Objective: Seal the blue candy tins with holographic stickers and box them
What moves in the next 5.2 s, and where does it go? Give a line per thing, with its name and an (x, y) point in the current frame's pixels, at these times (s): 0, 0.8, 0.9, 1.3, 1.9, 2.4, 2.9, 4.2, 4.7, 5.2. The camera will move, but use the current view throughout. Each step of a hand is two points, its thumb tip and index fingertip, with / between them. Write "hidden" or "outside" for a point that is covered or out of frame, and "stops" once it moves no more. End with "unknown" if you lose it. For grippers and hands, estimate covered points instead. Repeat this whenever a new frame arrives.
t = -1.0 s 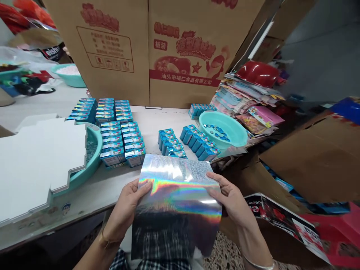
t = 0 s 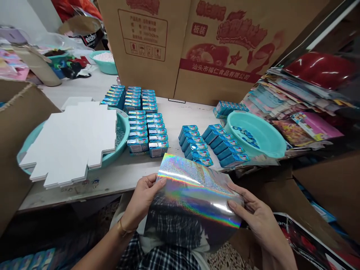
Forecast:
holographic sticker sheet: (192, 201) (196, 208) (196, 210) (195, 207) (195, 223) (199, 224) (203, 203) (197, 212) (197, 203) (190, 190)
left hand: (168, 179)/(174, 178) (169, 179)/(174, 178) (168, 179)/(174, 179) (169, 182)/(175, 174) (173, 175)/(177, 170) (172, 196)/(178, 182) (170, 183)/(173, 182) (167, 186)/(169, 188) (161, 189)/(167, 186) (161, 174)/(162, 178)
right hand: (230, 199)/(226, 184) (236, 200)/(234, 183) (237, 200)/(234, 186) (238, 198)/(237, 186) (248, 190)/(245, 183) (246, 186)/(249, 183) (263, 193)/(269, 188) (260, 195)/(268, 185) (254, 189)/(272, 176) (232, 200)/(236, 183)

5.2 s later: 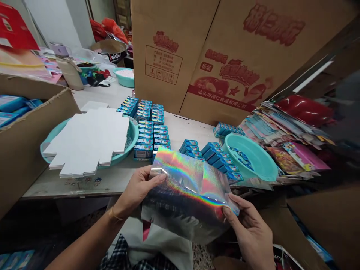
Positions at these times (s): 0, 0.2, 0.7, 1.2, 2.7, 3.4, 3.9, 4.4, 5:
holographic sticker sheet: (188, 195) (189, 191) (195, 197) (189, 217) (182, 209) (179, 211) (177, 211) (174, 210) (184, 217)
holographic sticker strip: hidden hidden hidden hidden hidden hidden hidden (190, 192) (204, 174)
left hand: (167, 175)/(166, 180) (164, 181)/(155, 155) (159, 201)/(162, 185) (155, 194)/(152, 197) (188, 172)/(182, 182) (188, 171)/(182, 181) (185, 170)/(182, 180) (183, 166)/(184, 172) (199, 189)/(197, 178)
right hand: (224, 210)/(229, 196) (227, 210)/(231, 203) (236, 224)/(239, 216) (231, 216)/(232, 220) (192, 185)/(189, 180) (191, 182)/(190, 177) (192, 188)/(186, 179) (202, 193)/(199, 193) (215, 169)/(216, 174)

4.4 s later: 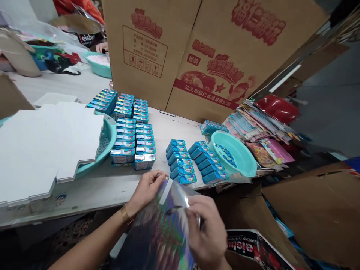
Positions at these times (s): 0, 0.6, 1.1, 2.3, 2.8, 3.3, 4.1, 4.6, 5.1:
holographic sticker sheet: (157, 229) (170, 237) (166, 223) (169, 213) (165, 233) (172, 243) (169, 227) (173, 219) (172, 211)
holographic sticker strip: (175, 209) (191, 182) (181, 179) (182, 169) stops
holographic sticker strip: hidden hidden hidden hidden hidden hidden hidden (187, 181) (184, 174)
left hand: (168, 175)/(169, 180) (186, 201)/(184, 185) (175, 177)/(171, 191) (174, 169)/(172, 178) (178, 189)/(174, 183) (183, 197)/(174, 208) (184, 185)/(178, 197) (175, 181)/(176, 183) (178, 173)/(175, 187)
right hand: (190, 209)/(186, 210) (203, 176)/(204, 181) (192, 175)/(192, 180) (190, 166)/(193, 162) (182, 210)/(182, 201) (189, 214)/(191, 219) (186, 200)/(181, 190) (198, 181)/(197, 187) (191, 173)/(190, 177)

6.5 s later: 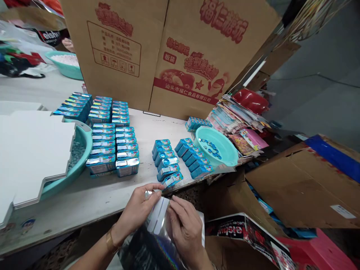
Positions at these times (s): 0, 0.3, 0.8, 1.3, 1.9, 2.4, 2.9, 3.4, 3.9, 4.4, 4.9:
holographic sticker sheet: (155, 240) (164, 221) (158, 195) (161, 190) (158, 206) (148, 232) (151, 225) (161, 209) (162, 187) (161, 184) (162, 192)
holographic sticker strip: hidden (174, 196) (163, 160) (165, 160) (167, 161) (167, 161) (167, 161) (167, 161) hidden hidden hidden
holographic sticker strip: hidden hidden hidden hidden hidden hidden hidden (166, 176) (163, 158) (162, 154) (163, 155)
left hand: (163, 191)/(164, 189) (156, 177)/(156, 173) (159, 158)/(158, 171) (161, 158)/(161, 169) (154, 163)/(156, 163) (154, 174)/(157, 165) (156, 170)/(159, 163) (155, 165)/(159, 169) (159, 154)/(159, 165) stops
right hand: (173, 211)/(168, 202) (183, 191)/(181, 196) (170, 154)/(170, 159) (172, 154)/(170, 158) (173, 158)/(172, 151) (162, 193)/(156, 188) (164, 188)/(158, 181) (174, 166)/(173, 172) (169, 149)/(169, 154) (168, 149)/(167, 152) (171, 151)/(168, 145)

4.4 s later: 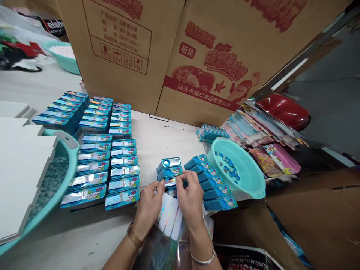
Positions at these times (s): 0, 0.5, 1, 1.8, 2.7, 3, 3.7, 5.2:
holographic sticker sheet: (168, 236) (168, 246) outside outside (183, 240) (176, 221) (175, 214) outside
holographic sticker strip: (170, 182) (171, 182) (178, 202) (178, 202) hidden hidden hidden hidden
holographic sticker strip: hidden hidden hidden hidden (169, 181) (167, 173) (167, 171) hidden
left hand: (165, 181)/(163, 194) (165, 182)/(166, 192) (159, 229)/(168, 211) (166, 223)/(169, 214) (163, 180)/(161, 195) (160, 171)/(161, 183) (163, 169)/(160, 182) outside
right hand: (180, 177)/(178, 181) (182, 179)/(180, 170) (173, 260)/(163, 243) outside (179, 174)/(181, 182) (176, 167)/(175, 171) (176, 168)/(175, 167) outside

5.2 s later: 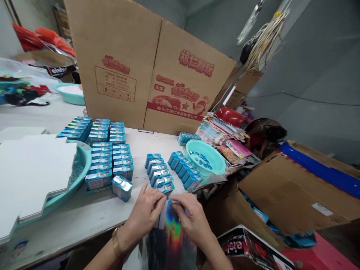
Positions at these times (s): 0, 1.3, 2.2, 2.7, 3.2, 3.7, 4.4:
holographic sticker sheet: (168, 240) (160, 214) (135, 196) (137, 196) (138, 197) (139, 194) (161, 234)
holographic sticker strip: hidden (167, 188) (150, 152) (149, 156) (151, 156) (152, 155) hidden
left hand: (167, 198)/(168, 207) (152, 181)/(155, 179) (146, 152)/(143, 158) (145, 155)/(142, 159) (148, 158)/(145, 158) (150, 159)/(148, 157) (170, 191)/(167, 199)
right hand: (175, 204)/(169, 200) (175, 184)/(173, 186) (156, 149)/(156, 152) (156, 152)/(155, 155) (155, 154)/(155, 156) (159, 152)/(158, 149) (180, 199)/(175, 192)

